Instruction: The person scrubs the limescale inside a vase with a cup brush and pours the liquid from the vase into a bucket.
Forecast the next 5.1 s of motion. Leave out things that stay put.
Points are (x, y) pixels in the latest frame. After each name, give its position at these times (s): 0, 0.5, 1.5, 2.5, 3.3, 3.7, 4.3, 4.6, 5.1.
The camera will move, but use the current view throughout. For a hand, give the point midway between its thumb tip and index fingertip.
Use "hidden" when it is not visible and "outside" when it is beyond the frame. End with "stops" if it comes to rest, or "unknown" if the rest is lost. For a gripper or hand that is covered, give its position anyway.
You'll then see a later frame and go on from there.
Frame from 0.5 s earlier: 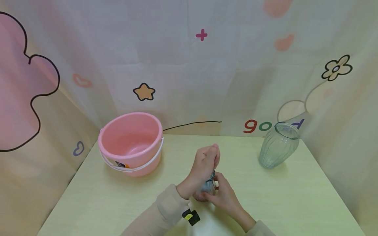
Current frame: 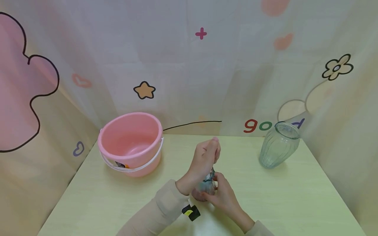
left hand: (215, 147) (213, 151) (211, 146) (213, 153) (213, 152) (213, 147) (214, 153) stops

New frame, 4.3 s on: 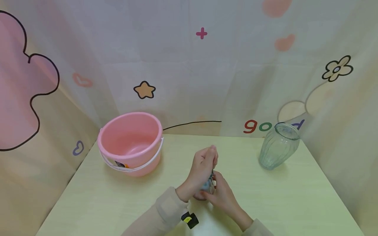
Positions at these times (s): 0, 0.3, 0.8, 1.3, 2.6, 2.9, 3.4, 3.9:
left hand: (214, 153) (213, 155) (213, 152) (211, 146) (210, 151) (211, 151) (212, 145) (212, 152)

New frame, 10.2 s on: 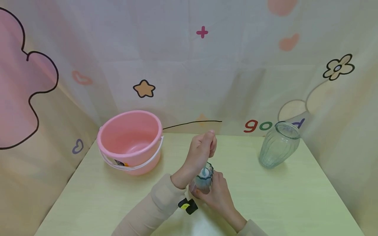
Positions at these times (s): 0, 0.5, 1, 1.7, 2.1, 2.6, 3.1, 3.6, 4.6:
blue-handled cup brush with white sponge head: (206, 161) (205, 159) (205, 156) (205, 153) (206, 150) (206, 148) (205, 136) (202, 138) (181, 137)
left hand: (211, 140) (209, 137) (210, 133) (210, 130) (211, 127) (212, 125) (208, 110) (202, 113) (178, 125)

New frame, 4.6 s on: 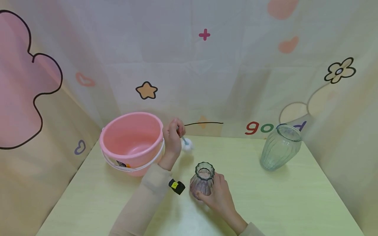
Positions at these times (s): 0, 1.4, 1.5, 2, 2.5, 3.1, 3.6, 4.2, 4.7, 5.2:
blue-handled cup brush with white sponge head: (182, 138) (182, 144) (181, 147) (180, 155) (181, 159) (183, 165) (183, 165) (184, 168) stops
left hand: (180, 126) (180, 140) (180, 143) (176, 152) (174, 163) (174, 175) (171, 180) (173, 184) (173, 180) (173, 177)

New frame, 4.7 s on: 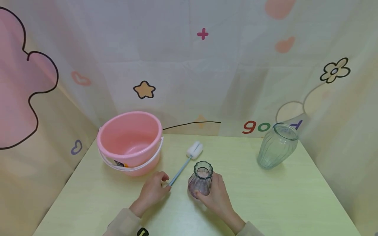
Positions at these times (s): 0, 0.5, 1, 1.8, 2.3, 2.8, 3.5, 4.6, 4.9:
small purple-gray ribbed glass vase: (201, 182) (201, 181) (200, 181) (203, 178) (201, 167) (199, 148) (190, 129) (168, 113) (161, 110)
left hand: (171, 180) (172, 176) (163, 170) (134, 157) (108, 149) (98, 140) (104, 136) (107, 136) (107, 136)
right hand: (203, 178) (203, 177) (202, 177) (204, 175) (203, 164) (200, 147) (193, 130) (171, 114) (164, 111)

